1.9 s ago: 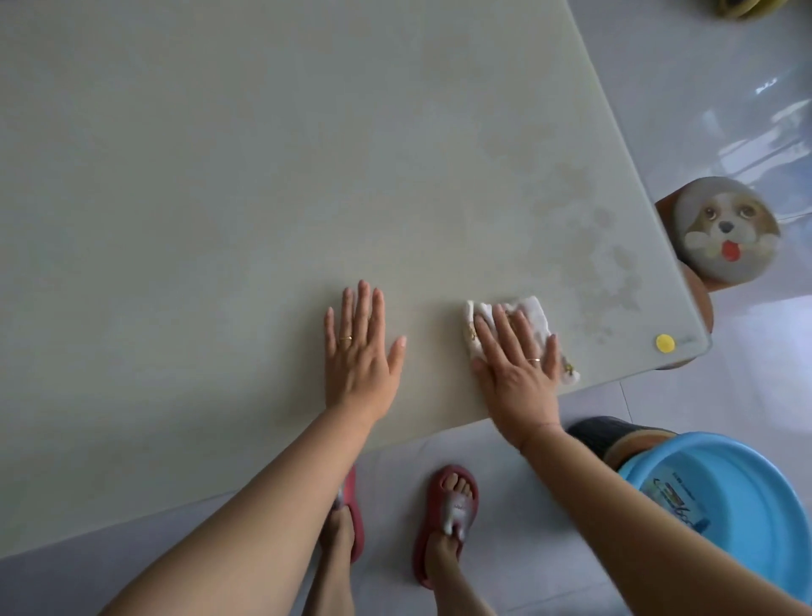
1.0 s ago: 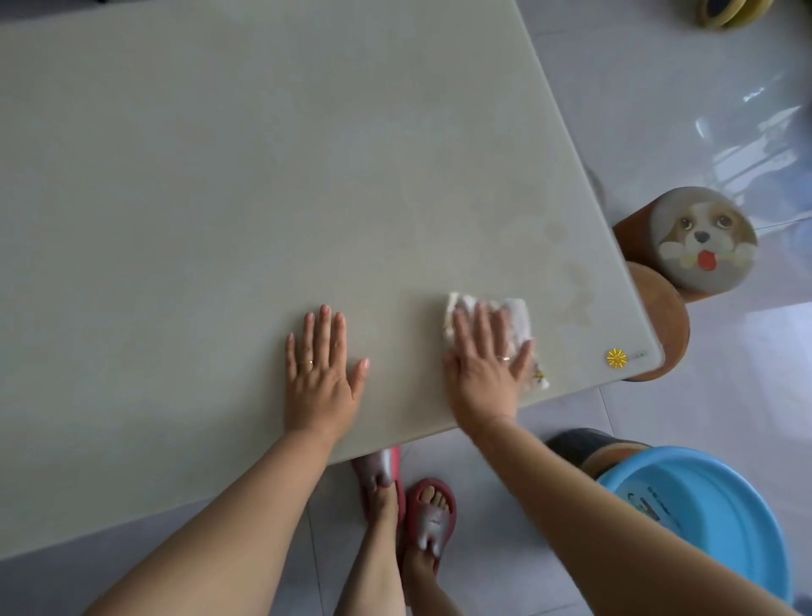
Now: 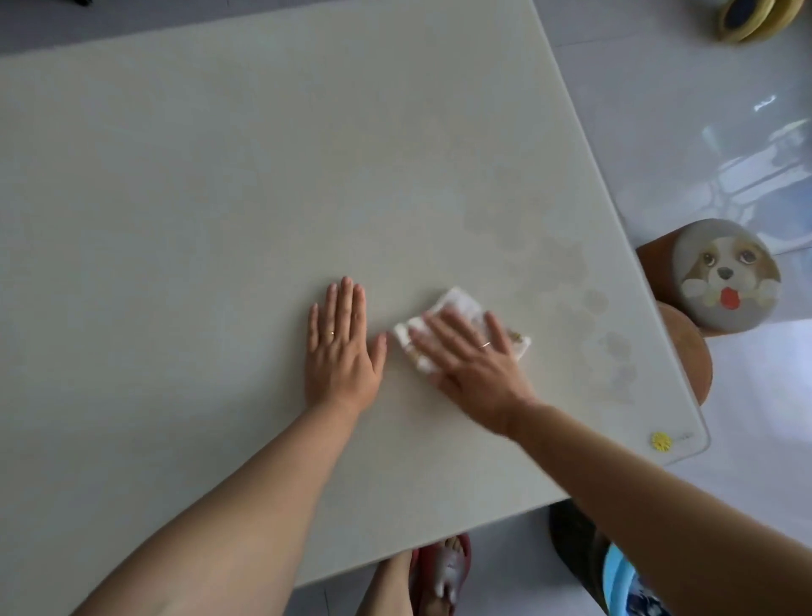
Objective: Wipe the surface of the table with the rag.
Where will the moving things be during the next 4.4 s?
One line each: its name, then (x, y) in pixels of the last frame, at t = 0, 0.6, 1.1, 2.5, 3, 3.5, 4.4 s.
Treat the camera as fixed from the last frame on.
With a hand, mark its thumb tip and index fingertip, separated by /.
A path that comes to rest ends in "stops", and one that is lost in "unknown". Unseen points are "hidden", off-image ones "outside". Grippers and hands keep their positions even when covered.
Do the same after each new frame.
white rag with yellow giraffe print: (461, 342) (478, 269) (410, 264) (435, 106) (416, 84) (360, 66) (342, 24)
left hand: (378, 334)/(353, 293) (378, 332)/(351, 292) (375, 328)/(349, 295) (352, 203)/(320, 174) (357, 127)/(318, 104) (356, 134)/(319, 110) (356, 137)/(320, 109)
right hand: (433, 364)/(419, 324) (436, 277)/(446, 235) (381, 295)/(364, 255) (402, 116)/(401, 81) (377, 89)/(379, 52) (326, 86)/(315, 50) (310, 34)/(300, 1)

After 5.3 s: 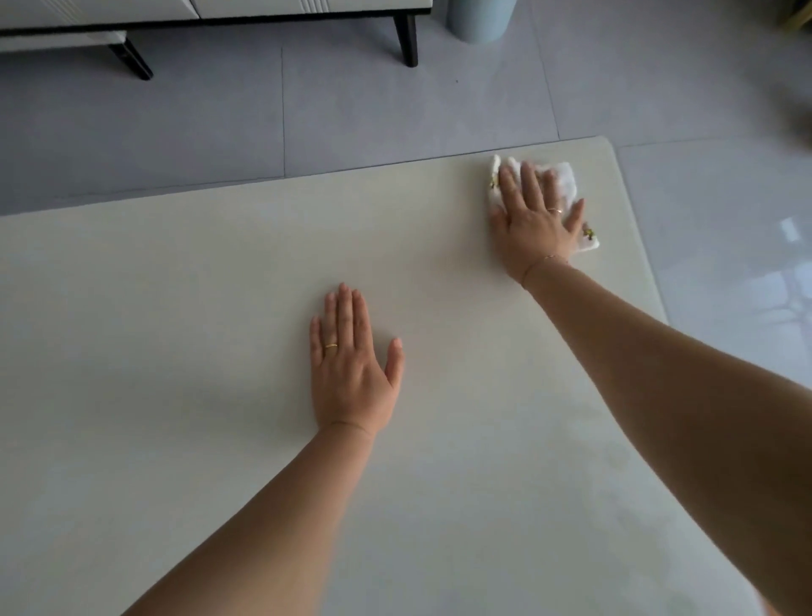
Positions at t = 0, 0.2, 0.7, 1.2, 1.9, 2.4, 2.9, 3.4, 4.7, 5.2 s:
white rag with yellow giraffe print: (538, 205) (496, 248) (586, 320) (592, 404) (667, 572) outside outside outside (677, 405) (603, 337)
left hand: (391, 339)/(351, 295) (391, 339)/(351, 296) (409, 368)/(367, 322) (483, 454)/(442, 398) (511, 537)/(471, 470) outside/(506, 569) outside/(514, 571) outside/(529, 569) (566, 471)/(521, 416) (528, 352)/(484, 311)
right hand: (497, 203)/(505, 167) (455, 266)/(449, 225) (542, 321)/(550, 277) (537, 408)/(553, 358) (611, 563)/(634, 510) outside outside outside (621, 391)/(639, 346) (553, 338)/(561, 292)

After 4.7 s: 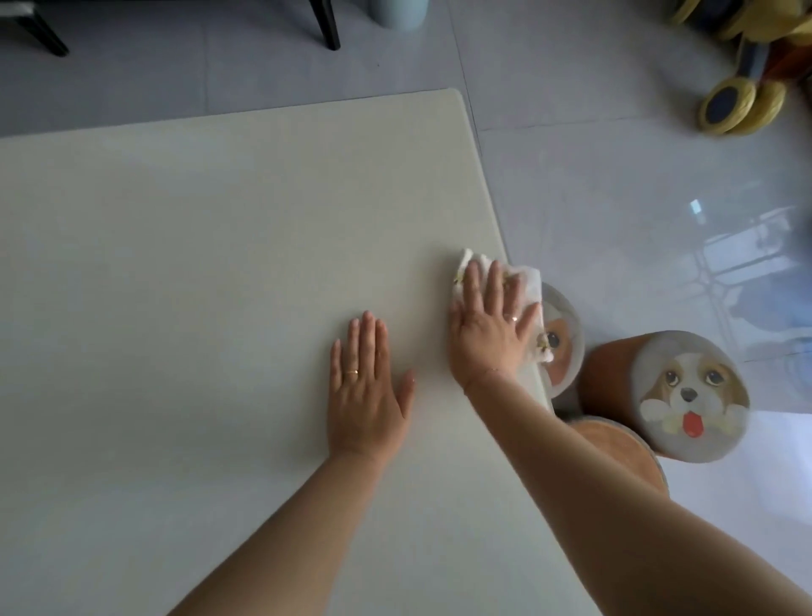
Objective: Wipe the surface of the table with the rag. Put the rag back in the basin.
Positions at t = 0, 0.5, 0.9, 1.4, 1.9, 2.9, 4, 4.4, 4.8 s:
white rag with yellow giraffe print: (500, 306) (440, 252) (438, 197) (391, 165) (415, 111) (468, 316) (539, 555) outside outside
left hand: (406, 368)/(372, 326) (375, 268)/(338, 234) (375, 270)/(336, 234) (375, 273)/(339, 239) (374, 274)/(342, 241) (368, 270)/(334, 232) (379, 445)/(345, 396) (370, 610)/(338, 578) outside
right hand: (455, 297)/(472, 259) (399, 256)/(406, 215) (397, 202)/(400, 165) (355, 188)/(345, 152) (384, 123)/(379, 89) (434, 339)/(431, 297) (487, 553)/(507, 502) (488, 607)/(512, 543) outside

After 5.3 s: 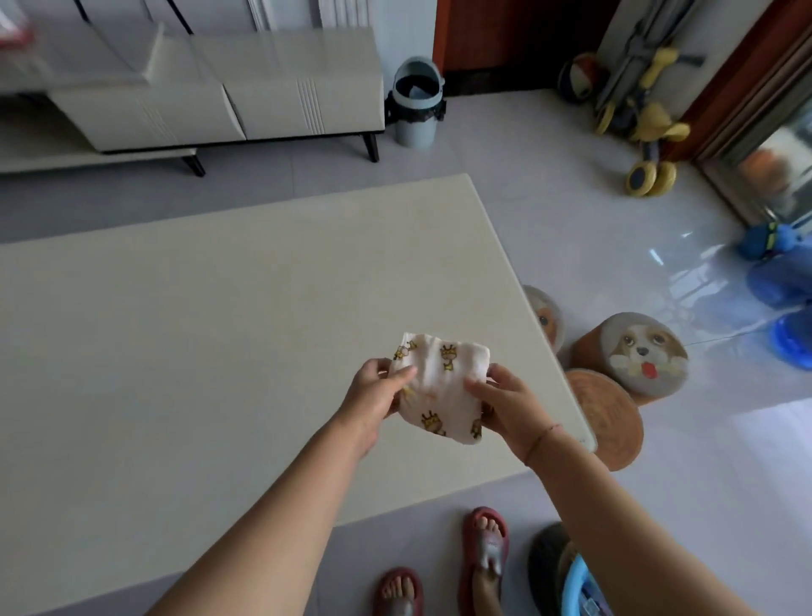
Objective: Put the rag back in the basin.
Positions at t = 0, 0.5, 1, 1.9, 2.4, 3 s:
white rag with yellow giraffe print: (440, 387) (495, 286) outside outside outside outside
left hand: (414, 368)/(405, 366) (433, 248)/(445, 153) outside outside outside outside
right hand: (464, 379)/(459, 372) (572, 257)/(562, 246) outside outside outside outside

